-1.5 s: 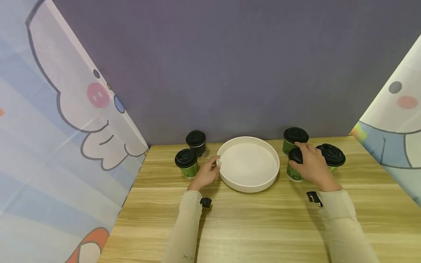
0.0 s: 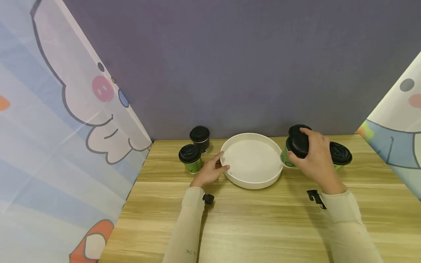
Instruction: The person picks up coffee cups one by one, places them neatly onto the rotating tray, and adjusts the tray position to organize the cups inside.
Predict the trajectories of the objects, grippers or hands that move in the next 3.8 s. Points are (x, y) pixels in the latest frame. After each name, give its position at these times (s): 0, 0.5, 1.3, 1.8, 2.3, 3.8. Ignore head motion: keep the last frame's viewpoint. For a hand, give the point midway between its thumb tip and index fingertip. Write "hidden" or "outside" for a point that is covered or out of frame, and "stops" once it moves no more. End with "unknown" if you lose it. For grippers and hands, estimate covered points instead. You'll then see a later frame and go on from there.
green coffee cup with black lid: (295, 150) (269, 154) (256, 164) (252, 166) stops
right hand: (299, 141) (270, 145) (254, 157) (248, 163) (249, 160) (335, 142)

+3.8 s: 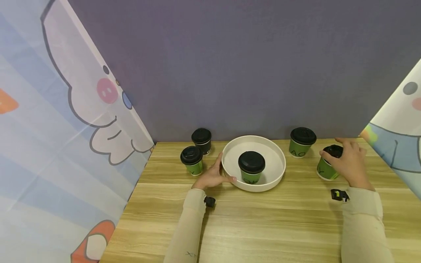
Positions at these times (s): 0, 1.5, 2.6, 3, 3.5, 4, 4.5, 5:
green coffee cup with black lid: (251, 167) (241, 163) stops
green coffee cup with black lid: (332, 162) (330, 163) (317, 153) (309, 153) (298, 152) (284, 153) (274, 157) (266, 165)
right hand: (336, 145) (340, 153) (323, 143) (313, 143) (300, 144) (286, 147) (274, 153) (264, 159)

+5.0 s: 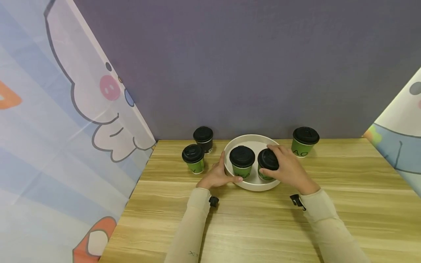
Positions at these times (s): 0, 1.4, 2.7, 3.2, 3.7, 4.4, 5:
green coffee cup with black lid: (242, 161) (241, 160) (237, 157) (236, 155) stops
green coffee cup with black lid: (268, 164) (266, 166) (261, 167) (259, 167) stops
left hand: (232, 165) (231, 164) (227, 161) (226, 160) (225, 158) (225, 160) (231, 165)
right hand: (266, 158) (265, 158) (305, 129) (302, 131) (305, 134) (308, 141) (308, 142)

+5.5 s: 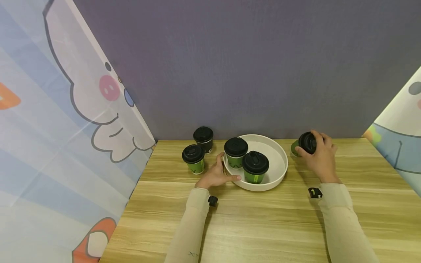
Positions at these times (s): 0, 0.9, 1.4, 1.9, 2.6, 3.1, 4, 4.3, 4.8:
green coffee cup with black lid: (236, 153) (235, 150) (235, 150) (236, 148) (237, 144) stops
green coffee cup with black lid: (255, 167) (253, 167) (250, 167) (248, 165) (244, 164) (240, 163) stops
green coffee cup with black lid: (305, 145) (295, 145) (281, 151) (274, 161) (268, 165) (264, 166) stops
left hand: (231, 166) (230, 163) (229, 163) (227, 161) (226, 160) (225, 159) (229, 164) (231, 166) (232, 167)
right hand: (309, 139) (299, 137) (282, 146) (272, 155) (264, 161) (260, 161) (259, 163) (260, 162) (261, 160)

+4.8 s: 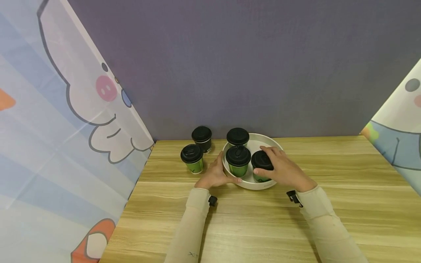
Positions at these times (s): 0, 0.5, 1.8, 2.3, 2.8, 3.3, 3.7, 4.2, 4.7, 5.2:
green coffee cup with black lid: (238, 142) (239, 141) (246, 137) (246, 137) (248, 136) (251, 136) (254, 137) (256, 137) (259, 137) (261, 138)
green coffee cup with black lid: (238, 161) (237, 160) (233, 152) (233, 152) (232, 150) (232, 148) (233, 146) (234, 143) (237, 142) (238, 141)
green coffee cup with black lid: (262, 166) (264, 166) (252, 167) (251, 167) (249, 166) (244, 165) (242, 165) (239, 162) (236, 160) (235, 159)
left hand: (231, 166) (230, 166) (224, 159) (224, 159) (223, 163) (210, 150) (198, 145) (195, 147) (194, 149) (194, 151)
right hand: (260, 159) (280, 145) (287, 152) (288, 157) (287, 159) (288, 163) (287, 164) (286, 166) stops

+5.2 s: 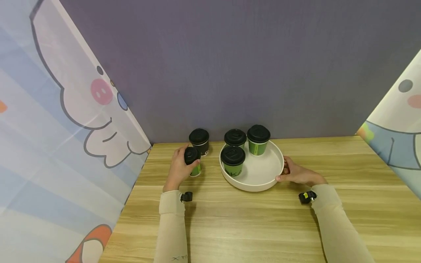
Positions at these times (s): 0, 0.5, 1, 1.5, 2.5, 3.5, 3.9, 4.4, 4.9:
green coffee cup with black lid: (259, 140) (258, 140) (260, 141) (262, 142) (266, 144) stops
green coffee cup with black lid: (236, 142) (235, 143) (236, 142) (238, 140) (242, 139) (246, 138) stops
green coffee cup with black lid: (233, 161) (233, 160) (232, 159) (231, 157) (230, 153) (230, 147) stops
green coffee cup with black lid: (192, 161) (192, 162) (196, 162) (200, 162) (213, 160) (229, 160) (235, 162) (238, 166) (240, 167)
left hand: (192, 153) (192, 155) (195, 154) (200, 152) (216, 153) (233, 155) (239, 158) (242, 161) (243, 162)
right hand: (281, 168) (284, 161) (284, 163) (284, 165) (283, 168) (281, 169) (281, 168) (282, 165) (285, 159)

